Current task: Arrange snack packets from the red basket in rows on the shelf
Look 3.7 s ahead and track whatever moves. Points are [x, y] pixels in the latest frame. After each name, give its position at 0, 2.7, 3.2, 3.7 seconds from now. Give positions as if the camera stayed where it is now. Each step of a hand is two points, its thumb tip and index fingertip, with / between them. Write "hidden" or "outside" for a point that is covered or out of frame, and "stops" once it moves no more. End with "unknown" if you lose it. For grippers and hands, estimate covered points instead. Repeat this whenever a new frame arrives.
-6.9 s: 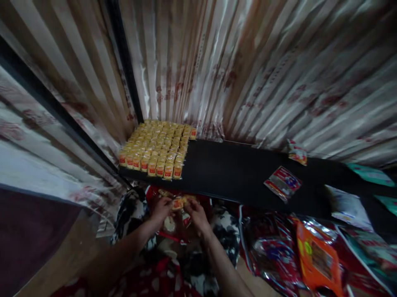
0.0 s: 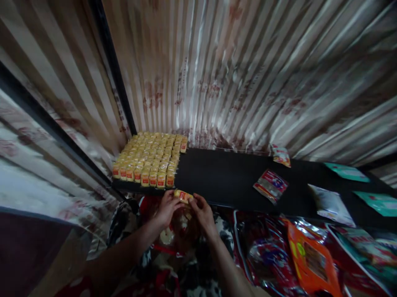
yellow snack packet with red label: [183, 196] [184, 145] [184, 145] [183, 148]
left hand: [181, 197]/[176, 192] [187, 153]/[185, 148] unknown
right hand: [190, 199]/[191, 194] [185, 147]/[186, 145] [186, 148]/[188, 145] [192, 165]/[194, 162]

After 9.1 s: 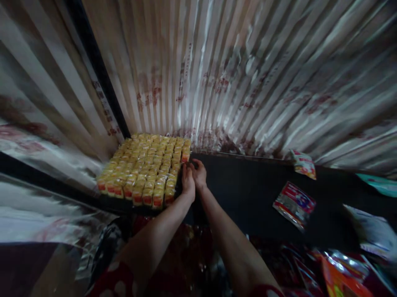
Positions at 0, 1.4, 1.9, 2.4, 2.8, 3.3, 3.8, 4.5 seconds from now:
yellow snack packet with red label: hidden [185, 249] [186, 236] [195, 199] [194, 175] [185, 163] [186, 162] [184, 160]
left hand: [188, 170]/[186, 165] [182, 262]/[184, 261] [188, 249]/[188, 240] [195, 212]/[195, 204] [195, 196]/[191, 182] unknown
right hand: [191, 164]/[192, 161] [188, 266]/[188, 266] [190, 248]/[190, 251] [198, 222]/[196, 214] [195, 184]/[193, 182] [188, 169]/[187, 166] [188, 166]/[190, 162] [188, 165]/[187, 161]

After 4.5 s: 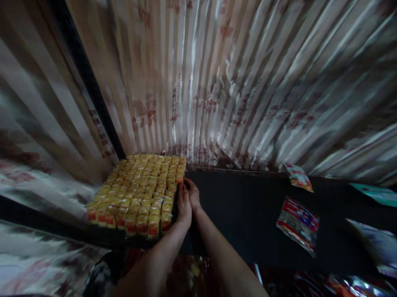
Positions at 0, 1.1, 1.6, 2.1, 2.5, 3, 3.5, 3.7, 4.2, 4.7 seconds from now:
yellow snack packet with red label: hidden hidden hidden [175, 295] outside [182, 279] [188, 208] [184, 195] [181, 187] [178, 186]
right hand: [183, 185]/[183, 180] [190, 293]/[189, 282] unknown

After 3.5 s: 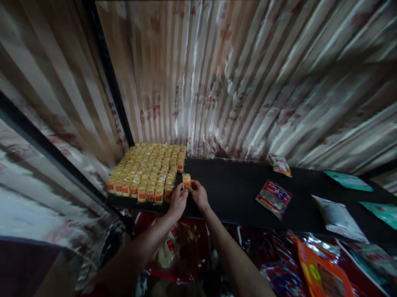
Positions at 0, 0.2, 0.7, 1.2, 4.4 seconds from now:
yellow snack packet with red label: [187, 181] [184, 173] [181, 167] [180, 167] [178, 172]
left hand: [185, 190]/[185, 183] [187, 184]/[186, 179] [184, 179]/[181, 174] [182, 177]/[181, 173] [178, 246]/[179, 246]
right hand: [187, 185]/[188, 183] [185, 177]/[185, 175] [182, 173]/[184, 169] [182, 171]/[182, 170] [183, 234]/[185, 234]

